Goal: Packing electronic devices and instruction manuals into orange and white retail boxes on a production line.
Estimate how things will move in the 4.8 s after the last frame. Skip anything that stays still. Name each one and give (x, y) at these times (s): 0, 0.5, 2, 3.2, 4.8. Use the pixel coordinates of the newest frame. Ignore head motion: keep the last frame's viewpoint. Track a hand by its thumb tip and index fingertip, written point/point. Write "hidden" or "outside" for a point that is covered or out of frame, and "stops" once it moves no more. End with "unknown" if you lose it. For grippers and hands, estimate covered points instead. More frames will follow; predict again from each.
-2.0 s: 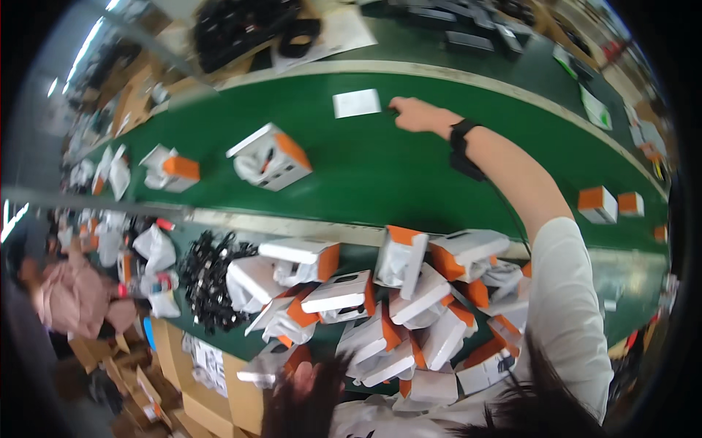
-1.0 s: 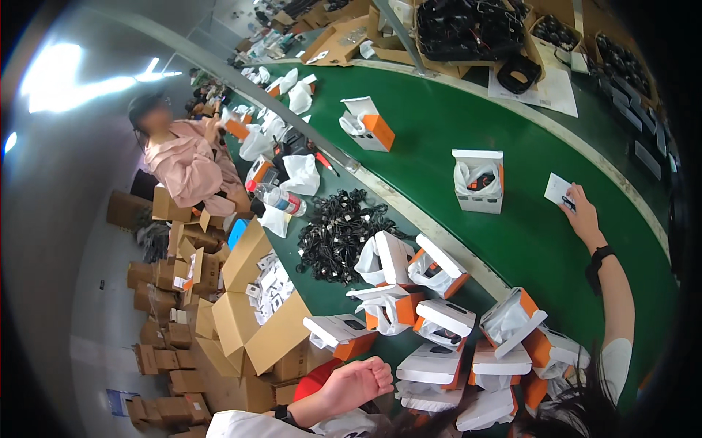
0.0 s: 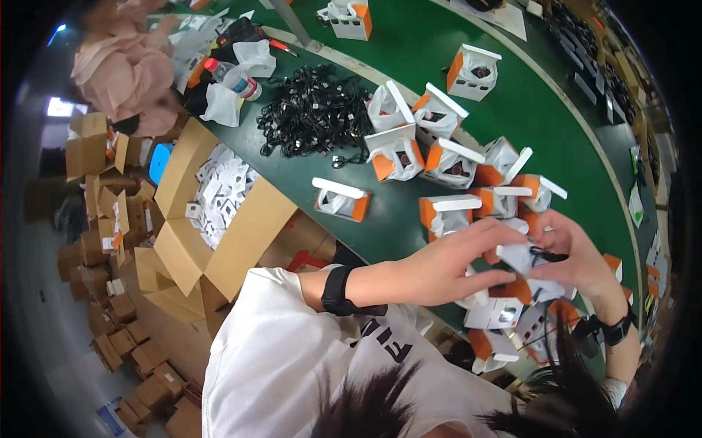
white instruction manual: (520, 258) (217, 202) hidden hidden hidden
small coiled black cable: (548, 256) (466, 235) (313, 175) stops
orange and white retail box: (473, 74) (473, 74) (510, 103) (390, 247) (393, 237)
white instruction manual: hidden hidden (369, 23) (369, 23) (385, 27)
small coiled black cable: hidden hidden (493, 103) (493, 103) (545, 137)
left hand: (497, 277)/(520, 230) (208, 206)/(210, 216) (294, 215)/(300, 214) (326, 232)/(329, 232) (385, 51)/(372, 30)
right hand: (533, 273)/(539, 235) (432, 253)/(431, 232) (518, 113)/(537, 92) (407, 257)/(410, 251) (543, 142)/(548, 138)

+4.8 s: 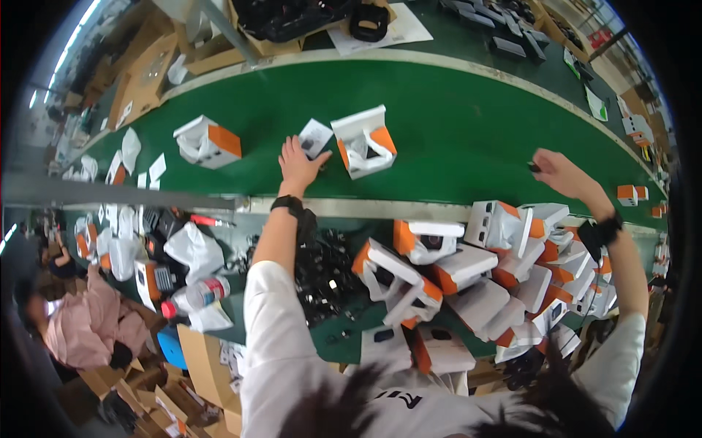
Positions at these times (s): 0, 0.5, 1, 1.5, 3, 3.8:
white instruction manual: (314, 138) (322, 180) (342, 281) (327, 393) (245, 375) hidden
small coiled black cable: (534, 168) (541, 193) (582, 312) (441, 367) (439, 336) hidden
left hand: (325, 157)/(296, 140) (341, 161)/(327, 156) (320, 246)/(313, 261) (321, 359)/(314, 358) (249, 361)/(252, 363) (386, 375)/(392, 365)
right hand: (536, 177)/(539, 169) (552, 204)/(554, 196) (587, 341)/(594, 331) (445, 388)/(445, 380) (450, 353)/(445, 345) (457, 351)/(453, 346)

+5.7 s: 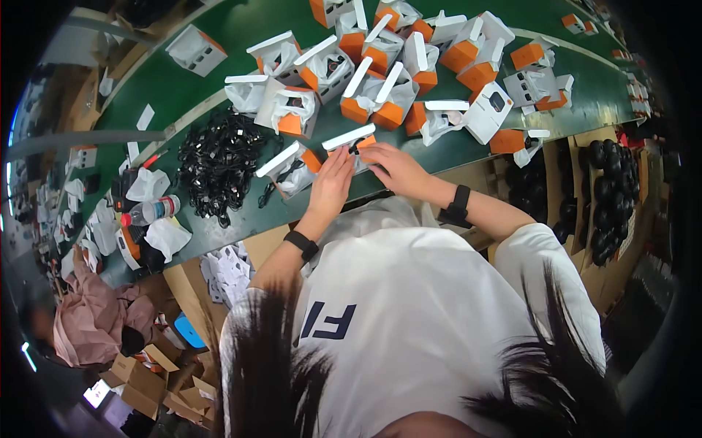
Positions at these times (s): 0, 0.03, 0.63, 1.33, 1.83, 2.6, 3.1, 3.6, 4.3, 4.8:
orange and white retail box: (351, 152) (351, 152) (355, 157) (357, 155) (411, 98) outside stops
orange and white retail box: hidden hidden hidden hidden outside outside outside hidden (404, 178) (359, 166)
left hand: (352, 170)/(351, 158) (352, 170)/(351, 158) (343, 178)/(339, 170) (350, 181)/(352, 167) (331, 179)/(328, 158) (293, 145)/(290, 135) (273, 189)/(268, 182) (328, 137)/(327, 126) (388, 200)/(364, 160) (360, 180)/(356, 171)
right hand: (373, 169)/(364, 157) (373, 168)/(365, 156) (375, 165)/(373, 155) (376, 167)/(371, 159) (402, 118)/(373, 67) outside outside unknown

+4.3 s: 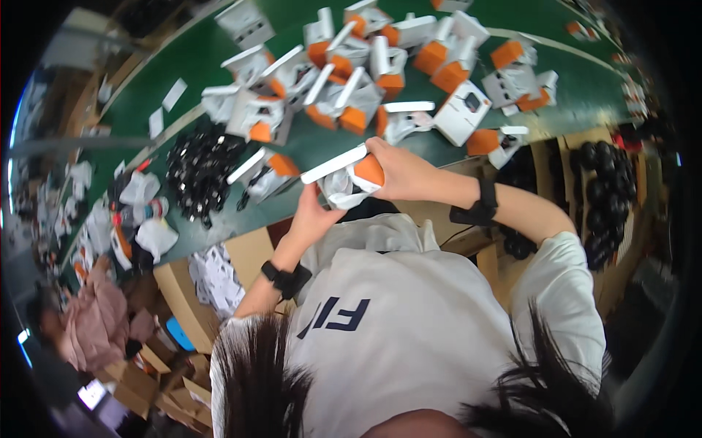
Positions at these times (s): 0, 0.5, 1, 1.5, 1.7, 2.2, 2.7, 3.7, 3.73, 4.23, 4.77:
orange and white retail box: (346, 178) (331, 166) stops
left hand: (350, 203)/(328, 165) (328, 185)/(324, 176) (262, 198)/(250, 188) (273, 181)/(271, 165) (270, 178)/(269, 172) (278, 173)/(277, 166) (272, 191)/(260, 173) (272, 196)/(262, 178) (272, 196)/(263, 178) (272, 198)/(268, 181) (273, 203)/(270, 190)
right hand: (373, 191)/(367, 154) (347, 184)/(345, 139) (308, 201)/(297, 175) (287, 190)/(273, 169) (288, 181)/(274, 163) (288, 172)/(283, 157) (285, 180)/(279, 173) (287, 179)/(275, 170) (287, 178)/(277, 172) (293, 182)/(285, 176) (293, 189)/(274, 172)

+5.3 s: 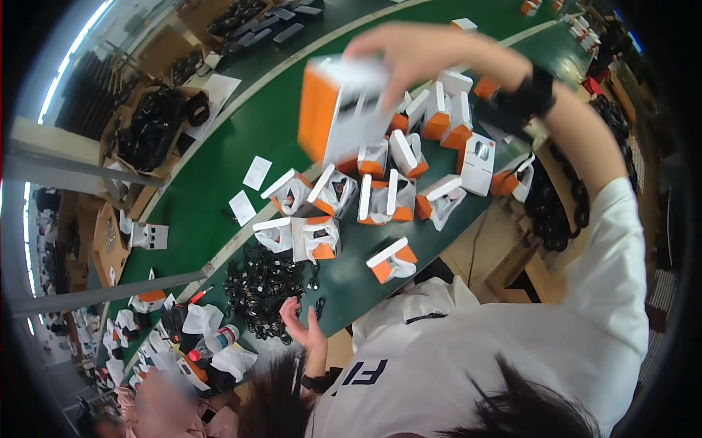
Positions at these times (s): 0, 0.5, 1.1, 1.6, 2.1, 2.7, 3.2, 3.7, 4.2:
orange and white retail box: (342, 109) (407, 40) (425, 43) stops
orange and white retail box: (324, 97) (324, 97) (342, 90) (347, 46) (275, 290) (271, 300) (263, 286) (267, 285) (294, 326)
small coiled black cable: (228, 215) (228, 215) (228, 215) (228, 215) (228, 215) (248, 191) (225, 204) (234, 400) (250, 402)
left hand: (307, 309)/(292, 300) (369, 307)/(365, 300) (373, 315)/(354, 305) (349, 252)/(298, 238) (296, 319)/(257, 311) (284, 316)/(257, 314) (280, 312)/(250, 310) (286, 338)/(251, 327) (314, 371)/(276, 355)
right hand: (395, 107)/(352, 71) (413, 42)/(399, 34) (349, 76)/(352, 76) (355, 20)/(347, 14) (249, 193)/(262, 188) (263, 201)/(269, 185) (228, 199)/(234, 196) (272, 356)/(256, 361) (285, 355)/(268, 360)

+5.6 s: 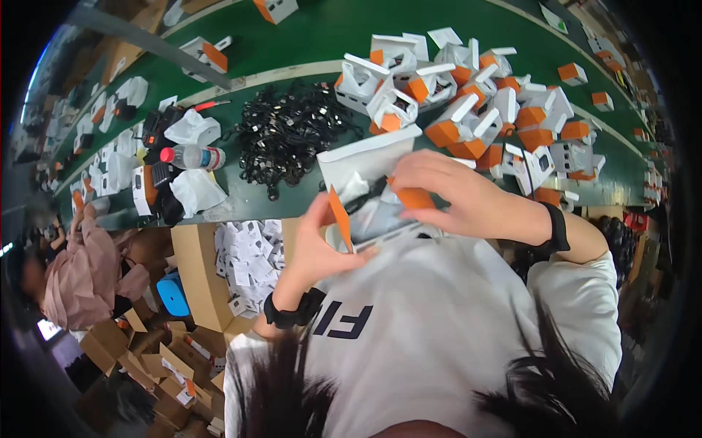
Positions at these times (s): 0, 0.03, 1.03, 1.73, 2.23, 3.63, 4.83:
orange and white retail box: (376, 197) (382, 204) (395, 217) (398, 223) (388, 214) (407, 228) (439, 228)
small coiled black cable: (365, 196) (374, 202) (400, 198) hidden hidden hidden hidden
left hand: (374, 250)/(349, 197) (379, 257)/(357, 203) (379, 250)/(375, 208) (390, 244)/(393, 192) (359, 219)/(359, 195) (393, 245)/(405, 204) (393, 213)/(409, 199)
right hand: (417, 213)/(396, 182) (420, 222)/(400, 192) (431, 191)/(426, 160) (421, 189)/(412, 176) (402, 172)/(393, 161) (438, 240)/(433, 203) (451, 235)/(450, 211)

